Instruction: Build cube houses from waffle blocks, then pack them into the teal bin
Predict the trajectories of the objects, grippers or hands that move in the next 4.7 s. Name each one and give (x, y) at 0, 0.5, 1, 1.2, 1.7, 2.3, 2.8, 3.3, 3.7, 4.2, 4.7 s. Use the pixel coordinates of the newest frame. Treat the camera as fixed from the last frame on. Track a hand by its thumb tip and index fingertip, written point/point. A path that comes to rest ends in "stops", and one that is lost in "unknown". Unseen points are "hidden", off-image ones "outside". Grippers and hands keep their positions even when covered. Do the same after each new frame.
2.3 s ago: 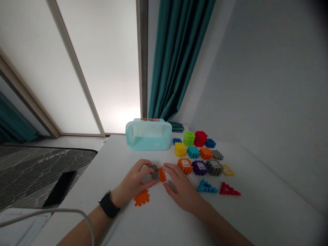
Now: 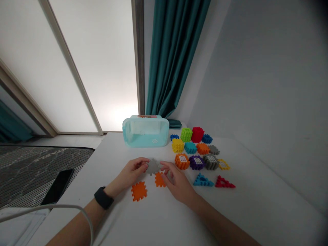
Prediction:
gray square waffle tile: (154, 167) (159, 170) (159, 169) (158, 169) (157, 168) (157, 168) (160, 175) (161, 175) (160, 176) (161, 170) (158, 169)
left hand: (148, 165)/(151, 164) (155, 176)/(157, 164) (155, 178)/(154, 165) (155, 178)/(154, 165) (152, 176)/(152, 163) (152, 176)/(151, 163) (156, 183)/(157, 170) (153, 175)/(157, 170) (154, 182)/(158, 169) (153, 174)/(155, 166) (153, 177)/(153, 164)
right hand: (163, 176)/(159, 165) (164, 170)/(162, 166) (165, 169)/(164, 167) (166, 171)/(163, 166) (165, 176)/(159, 169) (166, 175)/(160, 171) (164, 173)/(160, 165) (161, 173)/(160, 168) (163, 171)/(163, 170) (163, 172)/(161, 162) (165, 177)/(160, 164)

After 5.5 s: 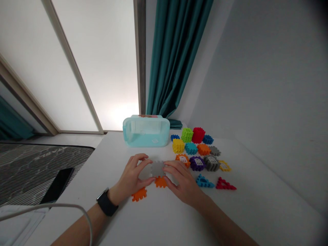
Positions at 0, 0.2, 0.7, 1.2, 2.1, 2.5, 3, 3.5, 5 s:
gray square waffle tile: (158, 168) (158, 169) (166, 166) (200, 157) (218, 148) stops
left hand: (152, 176)/(153, 163) (154, 178)/(153, 164) (162, 174)/(160, 161) (188, 166)/(187, 154) (197, 160)/(200, 159) (198, 160)/(201, 159) (198, 161)/(201, 160) (198, 161)/(201, 160) (147, 179)/(151, 172)
right hand: (167, 177)/(162, 172) (165, 179)/(161, 172) (174, 174)/(167, 167) (204, 166)/(198, 158) (226, 156)/(219, 149) (223, 155)/(215, 149) (222, 156)/(215, 150) (222, 155)/(215, 150) (175, 164)/(168, 160)

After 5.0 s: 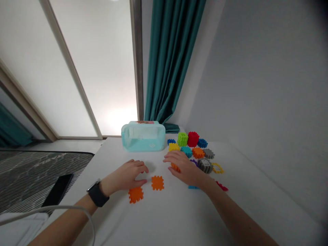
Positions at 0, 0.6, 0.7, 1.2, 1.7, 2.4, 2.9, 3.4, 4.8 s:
orange square waffle tile: (136, 195) (140, 186) (144, 178) (154, 177) (155, 171) (153, 170) (152, 171) (152, 170) (157, 174)
left hand: (144, 182)/(148, 176) (136, 195)/(143, 184) (140, 187)/(146, 177) (152, 185)/(150, 180) (151, 172)/(151, 175) (149, 169)/(150, 165) (151, 179)/(151, 166) (150, 177)/(150, 165) (150, 180)/(152, 168)
right hand: (170, 168)/(163, 164) (158, 183)/(150, 180) (160, 180)/(152, 174) (163, 179)/(155, 176) (161, 174)/(158, 163) (160, 177)/(156, 166) (159, 177)/(156, 167) (161, 178)/(155, 170) (161, 175)/(159, 168)

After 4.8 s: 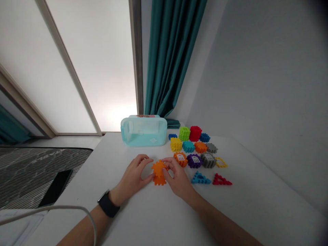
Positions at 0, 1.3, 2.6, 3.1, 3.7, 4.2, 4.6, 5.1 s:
orange square waffle tile: (159, 169) (155, 166) (156, 169) (157, 169) (157, 168) (157, 168) (160, 167) (183, 154)
left hand: (151, 174)/(154, 163) (153, 177)/(151, 166) (152, 177)/(151, 164) (152, 176)/(152, 163) (151, 176)/(153, 163) (152, 175)/(153, 162) (155, 175)/(156, 162) (167, 164)/(171, 157)
right hand: (163, 170)/(161, 163) (164, 169)/(159, 168) (161, 177)/(156, 168) (162, 176)/(158, 168) (163, 175)/(159, 172) (163, 176)/(159, 171) (166, 173)/(161, 168) (190, 160)/(186, 154)

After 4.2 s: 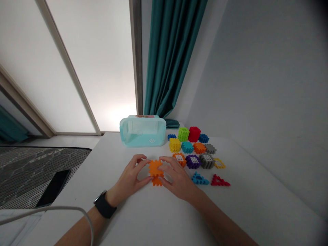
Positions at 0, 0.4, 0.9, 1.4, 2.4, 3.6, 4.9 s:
orange square waffle tile: (156, 168) (159, 167) (184, 154) (204, 143) (201, 145) (204, 144) (200, 145)
left hand: (150, 176)/(152, 163) (154, 175)/(155, 162) (165, 165)/(169, 157) (186, 162)/(190, 161) (188, 162)/(191, 161) (186, 162)/(190, 162) (155, 189)/(159, 177)
right hand: (161, 176)/(157, 172) (164, 174)/(159, 169) (188, 161)/(184, 154) (208, 149)/(206, 144) (204, 150)/(201, 145) (209, 149)/(204, 145) (169, 166)/(162, 165)

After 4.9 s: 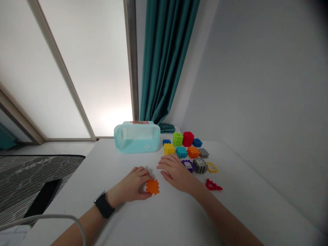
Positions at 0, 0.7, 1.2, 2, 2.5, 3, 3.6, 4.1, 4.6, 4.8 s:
orange square waffle tile: (152, 187) (153, 171) (158, 175) (151, 171) (153, 172) (153, 171) (153, 176) (156, 175) stops
left hand: (149, 196)/(154, 184) (152, 178)/(149, 174) (155, 184)/(153, 168) (145, 179)/(146, 164) (146, 180)/(148, 164) (146, 179)/(148, 165) (150, 180)/(153, 175) (150, 174)/(149, 181) (151, 175)/(151, 180) (153, 181)/(154, 178)
right hand: (163, 172)/(156, 171) (163, 172)/(163, 161) (163, 171)/(159, 169) (162, 180)/(159, 168) (162, 178)/(158, 174) (162, 178)/(158, 174) (161, 179)/(156, 178) (162, 173)/(158, 169) (162, 174)/(160, 173) (163, 178)/(159, 179)

